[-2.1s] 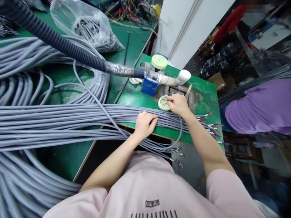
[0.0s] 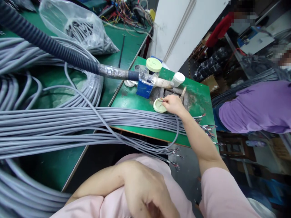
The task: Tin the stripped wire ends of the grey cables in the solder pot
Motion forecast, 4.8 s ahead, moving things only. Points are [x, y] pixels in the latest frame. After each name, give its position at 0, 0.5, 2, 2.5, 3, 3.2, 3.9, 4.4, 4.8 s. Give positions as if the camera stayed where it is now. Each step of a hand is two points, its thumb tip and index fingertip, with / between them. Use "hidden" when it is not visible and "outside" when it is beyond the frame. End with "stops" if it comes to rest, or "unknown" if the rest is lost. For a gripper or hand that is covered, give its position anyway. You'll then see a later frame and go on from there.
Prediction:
grey cable with stripped wire ends: [177, 130] [183, 124] [182, 136] [179, 145] [176, 148] [175, 147] [174, 154] [178, 145] [177, 144]
left hand: outside outside [173, 130]/[170, 124] [172, 127]/[167, 127] [173, 132]/[177, 133] [177, 136]/[177, 137] [181, 147]/[178, 147] [182, 142]/[176, 141] [182, 140]/[173, 140]
right hand: [164, 103]/[164, 106] [176, 96]/[177, 100] [176, 115]/[177, 120] [172, 127]/[172, 131] [171, 137]/[169, 145] [179, 136]/[177, 138] [194, 126]/[187, 127] [193, 128]/[185, 134] [181, 130]/[181, 133]

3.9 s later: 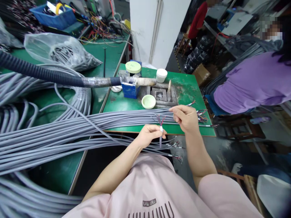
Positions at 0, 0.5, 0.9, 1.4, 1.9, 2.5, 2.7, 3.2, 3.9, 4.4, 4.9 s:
grey cable with stripped wire ends: [161, 140] [163, 132] [163, 132] [158, 136] [158, 135] [158, 137] [157, 138] [176, 115] [164, 114] [162, 114] [155, 103]
left hand: [164, 133]/[165, 134] [166, 128]/[164, 130] [165, 127]/[161, 130] [163, 126]/[158, 129] [159, 123]/[156, 127] [152, 115]/[153, 120] [152, 116]/[155, 119] [165, 141]/[168, 134] [162, 144]/[163, 141] [160, 144]/[160, 143] [145, 122]/[148, 110]
right hand: [172, 111]/[168, 114] [172, 113]/[167, 121] [163, 117]/[164, 121] [172, 109]/[170, 115] [164, 117]/[163, 122] [159, 128]/[150, 128] [157, 127]/[151, 126] [161, 92]/[158, 92] [149, 95]/[148, 96] [148, 93]/[148, 95] [166, 75]/[167, 78]

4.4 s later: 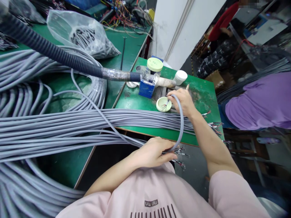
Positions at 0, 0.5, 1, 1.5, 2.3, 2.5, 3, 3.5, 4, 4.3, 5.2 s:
grey cable with stripped wire ends: [182, 123] [174, 109] [172, 104] [189, 112] [183, 174] [182, 174] [182, 167] [178, 172] [183, 171] stops
left hand: [178, 157]/[176, 155] [165, 130]/[169, 117] [166, 124]/[168, 113] [171, 131]/[174, 127] [182, 137]/[177, 149] [180, 136]/[177, 149] [182, 137]/[177, 149] [182, 140]/[178, 149] [184, 141]/[178, 144] [175, 135]/[171, 136] [177, 134]/[173, 134]
right hand: [169, 96]/[167, 98] [190, 79]/[189, 82] [184, 83]/[183, 86] unknown

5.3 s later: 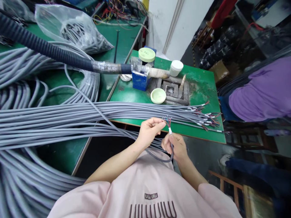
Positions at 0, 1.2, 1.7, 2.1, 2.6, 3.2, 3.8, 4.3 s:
grey cable with stripped wire ends: [172, 157] [172, 157] [175, 154] [175, 143] [180, 125] [177, 121] [183, 114] [183, 115]
left hand: [167, 123]/[164, 124] [168, 121]/[167, 121] [169, 122]/[166, 123] [167, 121]/[163, 124] [155, 114]/[152, 108] [151, 113]/[149, 108] stops
right hand: [170, 135]/[165, 144] [172, 135]/[166, 144] [170, 132]/[165, 135] [166, 124]/[166, 122] [167, 96]/[170, 100] [159, 95]/[160, 98] [175, 87]/[176, 89] [174, 88]/[174, 91]

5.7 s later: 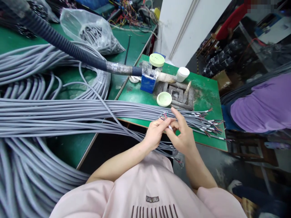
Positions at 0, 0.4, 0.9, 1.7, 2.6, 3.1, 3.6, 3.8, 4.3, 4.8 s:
grey cable with stripped wire ends: [175, 136] [173, 135] [174, 135] [174, 136] [175, 142] [176, 146] [176, 146] [176, 146] [176, 147] [195, 160]
left hand: [172, 118]/[171, 127] [171, 121]/[175, 126] [172, 123]/[174, 132] [171, 123]/[177, 125] [172, 122]/[173, 132] [173, 120]/[172, 131] [173, 121]/[171, 131] [173, 121]/[171, 130] [173, 121]/[171, 129] [172, 131]/[173, 128]
right hand: [167, 128]/[170, 108] [168, 130]/[171, 111] [167, 131]/[172, 112] [167, 132]/[171, 113] [171, 129]/[175, 113] [174, 126]/[175, 112] [173, 126]/[173, 113] [173, 126]/[173, 113] [174, 127]/[173, 114] [205, 146]/[201, 141]

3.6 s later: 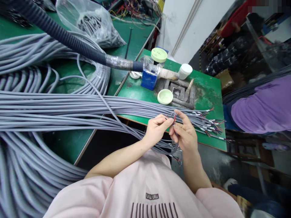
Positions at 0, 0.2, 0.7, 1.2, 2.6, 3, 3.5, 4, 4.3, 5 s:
grey cable with stripped wire ends: [176, 145] [176, 146] [176, 146] [194, 160] hidden hidden hidden hidden hidden hidden
grey cable with stripped wire ends: hidden hidden hidden hidden [194, 135] [189, 134] [183, 131] [181, 131] [180, 130] [185, 137]
left hand: [174, 120]/[172, 130] [174, 119]/[171, 128] [174, 119]/[171, 128] [173, 129]/[174, 126] [181, 129]/[177, 129] [185, 119]/[180, 118] [183, 112]/[176, 112] [182, 112]/[176, 111] [183, 112]/[175, 112] [179, 116]/[172, 118]
right hand: [174, 125]/[174, 111] [174, 125]/[174, 111] [175, 125]/[174, 112] [205, 145]/[201, 140] [194, 140]/[185, 135] [186, 140]/[177, 134] [181, 138]/[174, 132] [179, 136]/[173, 129] [178, 136]/[173, 129] [178, 108]/[175, 110]

